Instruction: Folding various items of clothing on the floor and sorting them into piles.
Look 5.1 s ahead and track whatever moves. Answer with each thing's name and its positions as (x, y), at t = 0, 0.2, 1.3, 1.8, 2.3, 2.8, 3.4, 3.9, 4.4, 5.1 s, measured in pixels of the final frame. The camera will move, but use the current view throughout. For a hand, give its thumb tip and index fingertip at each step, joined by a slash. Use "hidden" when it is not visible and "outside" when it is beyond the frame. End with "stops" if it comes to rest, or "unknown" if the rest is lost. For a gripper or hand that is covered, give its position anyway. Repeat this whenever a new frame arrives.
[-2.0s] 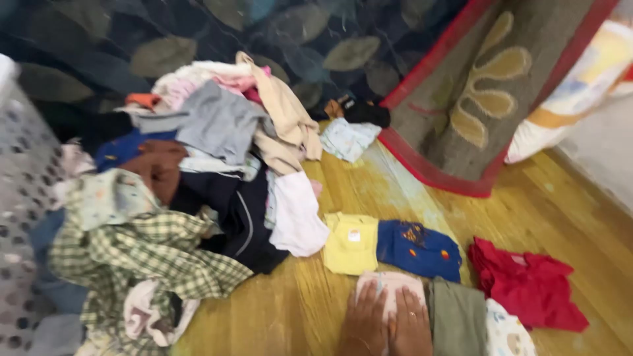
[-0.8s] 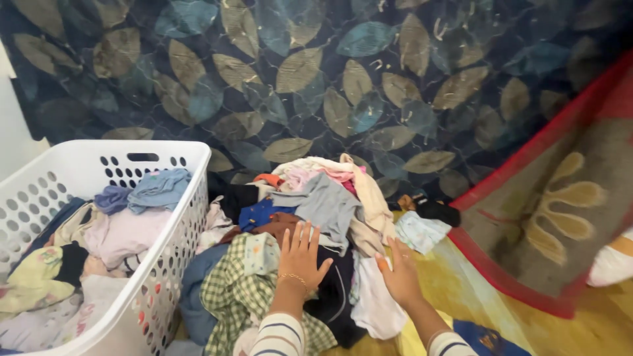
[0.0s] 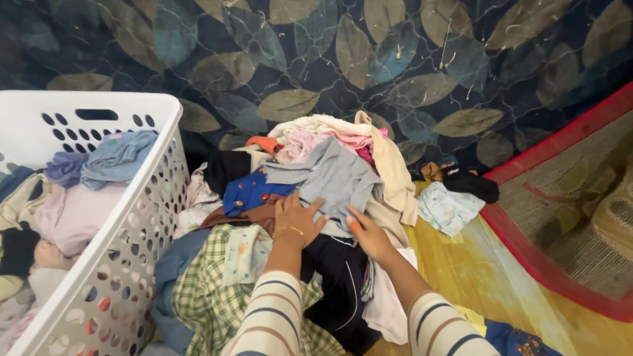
small grey pants: (334, 183) (338, 186) outside outside outside outside outside outside outside outside
left hand: (326, 217)/(322, 198) (325, 220)/(319, 198) outside outside outside outside outside outside outside outside
right hand: (350, 219)/(351, 206) (346, 231)/(352, 212) outside outside outside outside outside outside outside outside

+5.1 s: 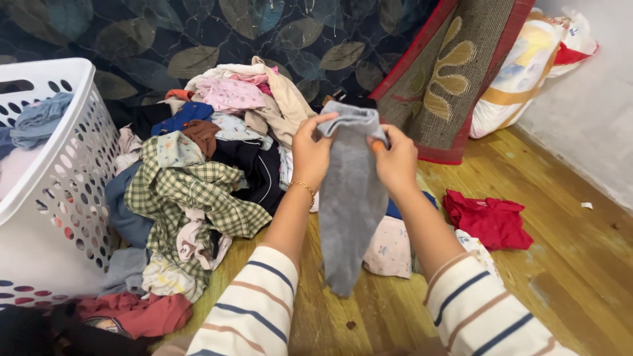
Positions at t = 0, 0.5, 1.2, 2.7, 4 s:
small grey pants: (351, 193) (343, 177) (338, 274) (328, 244) (318, 266)
left hand: (335, 134)/(335, 116) (326, 165)/(326, 142) (327, 288)/(326, 276) (322, 231)/(302, 222) (310, 292)/(311, 285)
right hand: (370, 137)/(374, 129) (363, 171)/(361, 164) (355, 296)/(347, 291) (330, 233)/(336, 220) (326, 290)/(325, 276)

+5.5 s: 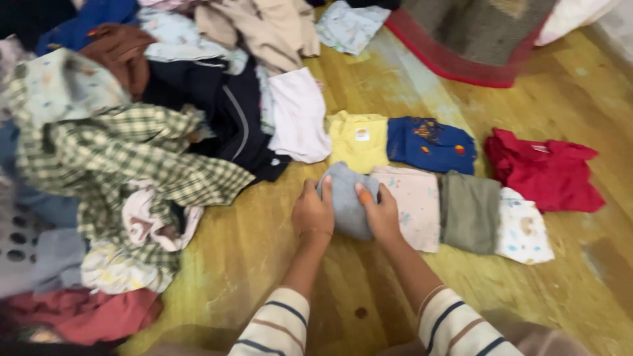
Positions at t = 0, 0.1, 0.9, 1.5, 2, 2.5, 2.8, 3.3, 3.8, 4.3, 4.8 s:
small grey pants: (348, 201) (367, 195) (491, 200) (489, 194) (496, 196) (484, 261) stops
white bear-print baby garment: (523, 227) (523, 227) (523, 227) (523, 227) (512, 229) (552, 222) (555, 195) (484, 203) (476, 199) (479, 206) (479, 206)
left hand: (328, 178)/(318, 186) (349, 169)/(338, 178) (475, 184)/(457, 178) (469, 192)/(450, 178) (510, 229)/(517, 220) (551, 213)/(525, 209) (563, 170)/(540, 178) (481, 186)/(461, 175) (492, 209)/(489, 182) (460, 170)/(441, 149) (309, 153)/(290, 130)
right hand: (360, 187)/(362, 191) (378, 181)/(378, 183) (501, 213)/(512, 213) (487, 213)/(499, 195) (522, 224)/(524, 235) (572, 217)/(580, 212) (581, 189)/(589, 182) (509, 200)/(528, 200) (500, 204)/(507, 186) (535, 188)/(530, 174) (441, 160)/(426, 148)

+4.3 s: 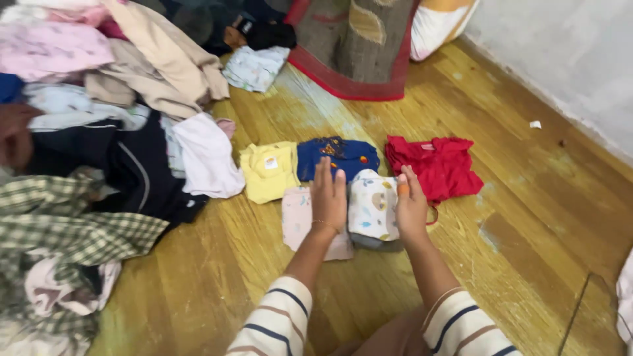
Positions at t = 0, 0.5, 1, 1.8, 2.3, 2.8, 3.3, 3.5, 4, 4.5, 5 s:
light blue printed pants with pink cuffs: (79, 107) (79, 107) (79, 107) (79, 107) (79, 107) (76, 98) (62, 102) (52, 101) (35, 91) (69, 90) (211, 196)
left hand: (341, 174)/(326, 158) (180, 182)/(165, 165) (10, 244)/outside (21, 108)/(16, 102) (98, 120)/(81, 103) (104, 122)/(90, 110) (94, 124)/(93, 122) (83, 121)/(87, 126) (34, 100)/(36, 104) (37, 66)/(40, 72) (186, 144)/(182, 152)
right hand: (403, 177)/(402, 166) (307, 168)/(303, 160) (201, 185)/(204, 176) (164, 91)/(167, 98) (169, 99)/(172, 109) (158, 104)/(160, 110) (130, 109)/(136, 109) (102, 125)/(121, 118) (128, 100)/(129, 92) (172, 46)/(160, 38) (294, 133)/(291, 131)

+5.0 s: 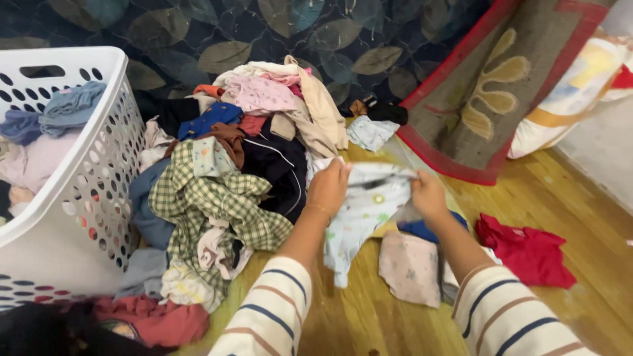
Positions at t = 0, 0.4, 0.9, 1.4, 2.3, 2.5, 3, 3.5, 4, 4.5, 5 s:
light blue printed pants with pink cuffs: (364, 208) (359, 291) (352, 300) (353, 288) (339, 265) (341, 292) (341, 282) (352, 264) (359, 261) (363, 272) (364, 275)
left hand: (349, 166)/(340, 172) (326, 252)/(318, 256) (340, 298)/(319, 261) (337, 303)/(336, 277) (289, 268)/(297, 254) (291, 305)/(307, 292) (308, 305)/(313, 282) (317, 284)/(316, 266) (306, 277)/(310, 271) (311, 292)/(301, 278) (351, 307)/(352, 255)
right hand: (416, 181)/(412, 179) (384, 268)/(382, 273) (396, 280)/(389, 273) (381, 272)/(380, 260) (409, 281)/(406, 265) (411, 309)/(404, 299) (400, 307)/(392, 275) (417, 291)/(408, 263) (431, 299)/(420, 267) (430, 290)/(434, 292) (442, 280)/(449, 287)

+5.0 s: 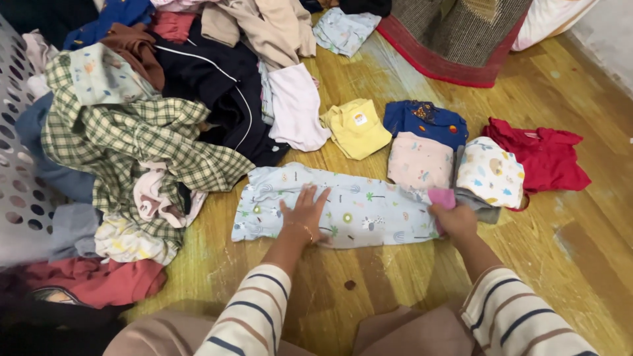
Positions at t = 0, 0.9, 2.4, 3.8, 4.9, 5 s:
light blue printed pants with pink cuffs: (344, 209) (339, 209) (342, 227) (339, 226) stops
left hand: (330, 246)/(328, 189) (274, 190)/(279, 165) (255, 264)/(268, 215) (323, 227)/(312, 202) (298, 220)/(277, 194) (296, 218)/(276, 193)
right hand: (430, 206)/(436, 212) (425, 192)/(449, 182) (425, 260)/(422, 231) (363, 231)/(368, 207) (410, 220)/(421, 207) (426, 221)/(445, 212)

